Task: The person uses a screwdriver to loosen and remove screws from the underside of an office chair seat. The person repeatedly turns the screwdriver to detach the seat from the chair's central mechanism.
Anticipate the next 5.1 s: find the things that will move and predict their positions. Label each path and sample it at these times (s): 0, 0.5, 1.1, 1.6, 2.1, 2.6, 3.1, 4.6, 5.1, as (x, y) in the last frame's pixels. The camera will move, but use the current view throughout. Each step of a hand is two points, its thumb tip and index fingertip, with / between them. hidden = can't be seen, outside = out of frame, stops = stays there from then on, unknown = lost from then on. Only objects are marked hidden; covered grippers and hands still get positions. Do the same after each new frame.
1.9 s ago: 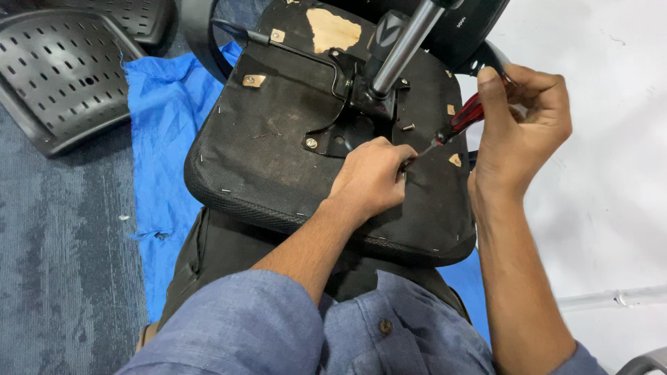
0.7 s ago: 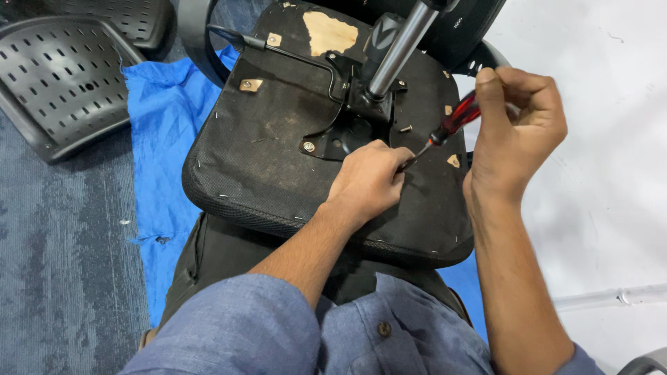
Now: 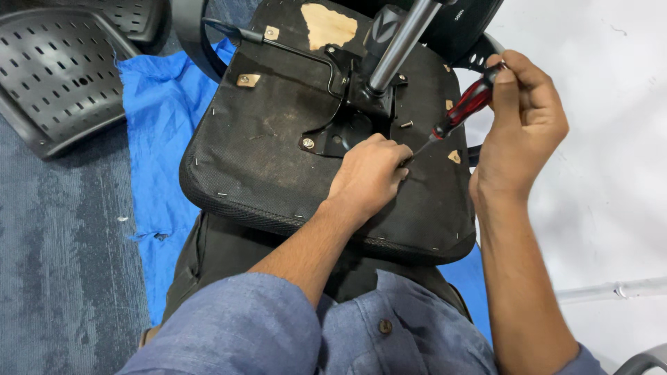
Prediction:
right hand: (501, 80)/(504, 67) (501, 77)/(501, 69) (491, 65)/(508, 67) (482, 65)/(495, 67) (507, 78)/(504, 72) (500, 83)/(502, 72) (496, 81)/(496, 73) (500, 63)/(500, 63) (503, 82)/(498, 75)

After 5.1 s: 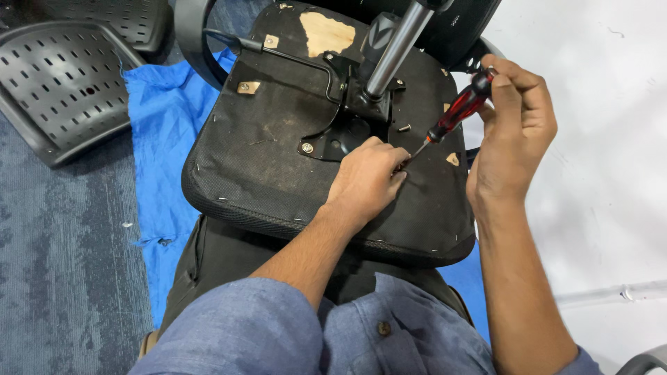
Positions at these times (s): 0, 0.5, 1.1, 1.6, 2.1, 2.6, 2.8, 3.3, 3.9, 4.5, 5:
red and black screwdriver: (456, 112) (456, 113) (459, 122) (464, 120) (459, 118) (463, 119) (462, 124) (462, 124) (421, 96) (344, 88) (347, 90)
left hand: (401, 175)/(405, 163) (402, 174)/(406, 163) (399, 176)/(408, 164) (400, 176)/(407, 164) (402, 174)/(408, 164) (404, 179)/(407, 164) (402, 175)/(409, 164) (400, 175)/(407, 167) (370, 158)/(372, 147) (309, 147)/(309, 137) (313, 150)/(308, 139)
right hand: (499, 88)/(494, 81) (493, 91)/(493, 85) (482, 71)/(502, 69) (492, 63)/(504, 69) (496, 68)/(501, 69) (504, 91)/(506, 84) (495, 67)/(509, 71) (494, 67)/(508, 73) (463, 38)/(472, 27) (373, 39)/(374, 24) (373, 43)/(381, 43)

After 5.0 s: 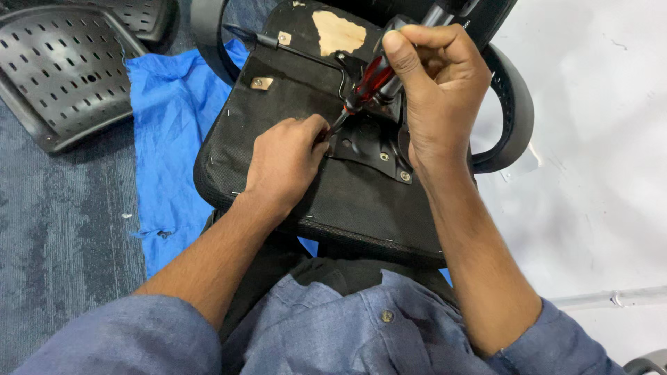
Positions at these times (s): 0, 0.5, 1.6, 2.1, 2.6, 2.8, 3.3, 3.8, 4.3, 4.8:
red and black screwdriver: (365, 87) (355, 91) (364, 79) (362, 74) (354, 79) (359, 77) (355, 82) (358, 78) (354, 81) (364, 81)
right hand: (393, 43)/(401, 42) (362, 44)/(376, 41) (371, 28)/(385, 24) (373, 14)/(379, 14) (360, 23)/(369, 16) (385, 32)/(378, 35) (374, 37)/(370, 33) (384, 37)/(375, 32) (373, 37)/(364, 34) (387, 41)/(385, 30)

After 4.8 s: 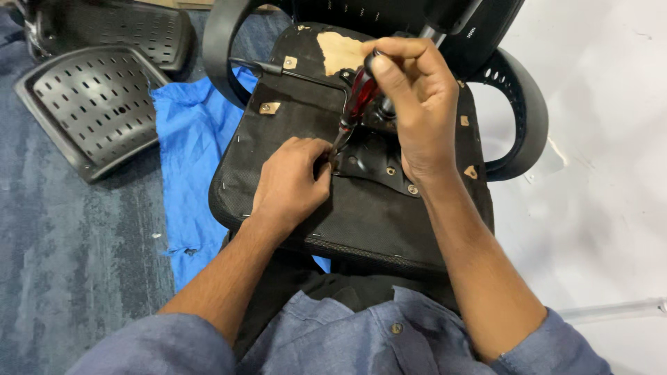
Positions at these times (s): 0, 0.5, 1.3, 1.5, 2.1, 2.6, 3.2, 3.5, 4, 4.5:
red and black screwdriver: (357, 102) (348, 108) (342, 107) (339, 113) (353, 111) (347, 111) (349, 104) stops
right hand: (377, 63)/(375, 53) (361, 68)/(354, 56) (350, 69)/(350, 56) (336, 79)/(340, 70) (352, 62)/(361, 62) (344, 69)/(356, 66) (355, 59)/(359, 55) (359, 57)/(355, 58) (367, 51)/(363, 44) (360, 61)/(357, 51)

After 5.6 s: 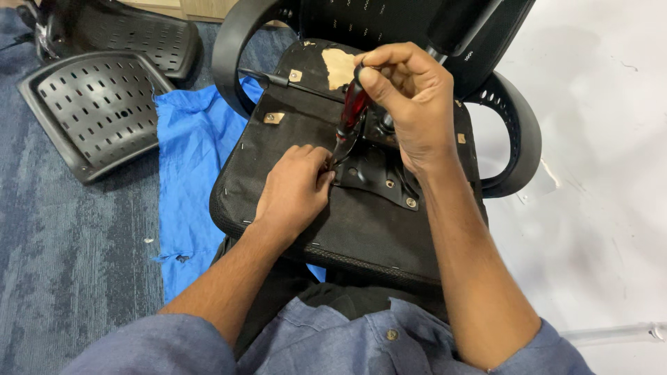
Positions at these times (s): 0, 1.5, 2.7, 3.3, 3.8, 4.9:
right hand: (360, 71)/(363, 59) (380, 74)/(365, 75) (368, 79)/(364, 64) (355, 84)/(354, 75) (353, 82)/(360, 74) (352, 84)/(347, 76)

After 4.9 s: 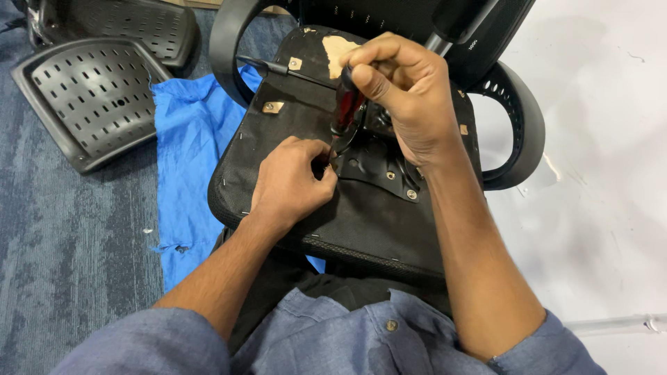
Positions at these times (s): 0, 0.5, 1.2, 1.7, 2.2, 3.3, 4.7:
right hand: (354, 71)/(348, 62) (355, 73)/(348, 64) (354, 86)/(356, 76) (348, 83)/(351, 71) (354, 68)/(360, 56) (353, 52)/(371, 51) (353, 70)/(350, 61)

